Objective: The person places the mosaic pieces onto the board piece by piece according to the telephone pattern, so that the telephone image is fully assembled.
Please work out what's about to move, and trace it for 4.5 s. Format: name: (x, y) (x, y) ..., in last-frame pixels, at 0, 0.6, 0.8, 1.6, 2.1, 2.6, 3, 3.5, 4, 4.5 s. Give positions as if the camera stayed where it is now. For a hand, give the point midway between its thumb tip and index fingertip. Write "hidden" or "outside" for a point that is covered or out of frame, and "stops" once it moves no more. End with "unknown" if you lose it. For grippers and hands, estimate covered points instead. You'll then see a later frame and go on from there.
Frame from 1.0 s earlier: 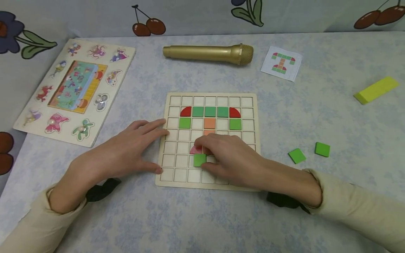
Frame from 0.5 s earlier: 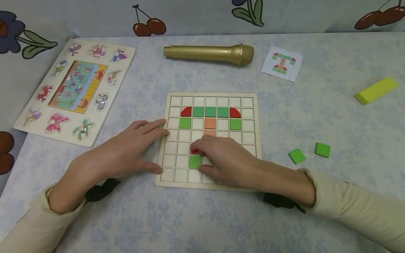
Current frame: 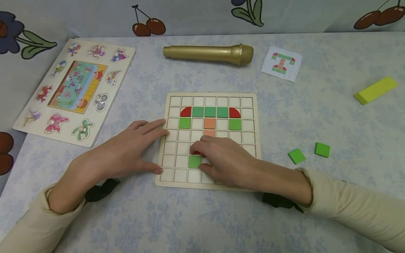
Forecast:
green square mosaic tile: (297, 156) (297, 156) (297, 157) (298, 159) (299, 159) (289, 159) (256, 159) (211, 162) stops
right hand: (198, 161) (220, 159) (244, 156) (302, 161) (303, 162) (292, 164) (258, 165) (213, 165) (208, 163) (210, 163)

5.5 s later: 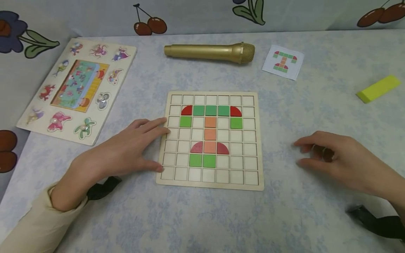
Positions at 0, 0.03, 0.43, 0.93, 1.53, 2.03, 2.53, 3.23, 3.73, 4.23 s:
green square mosaic tile: (324, 148) (324, 148) (324, 148) (324, 149) (276, 150) (229, 162) (222, 161) stops
right hand: (301, 157) (304, 157) (331, 151) (331, 152) (284, 157) (235, 166) (228, 164) (230, 165) (228, 163) (229, 160)

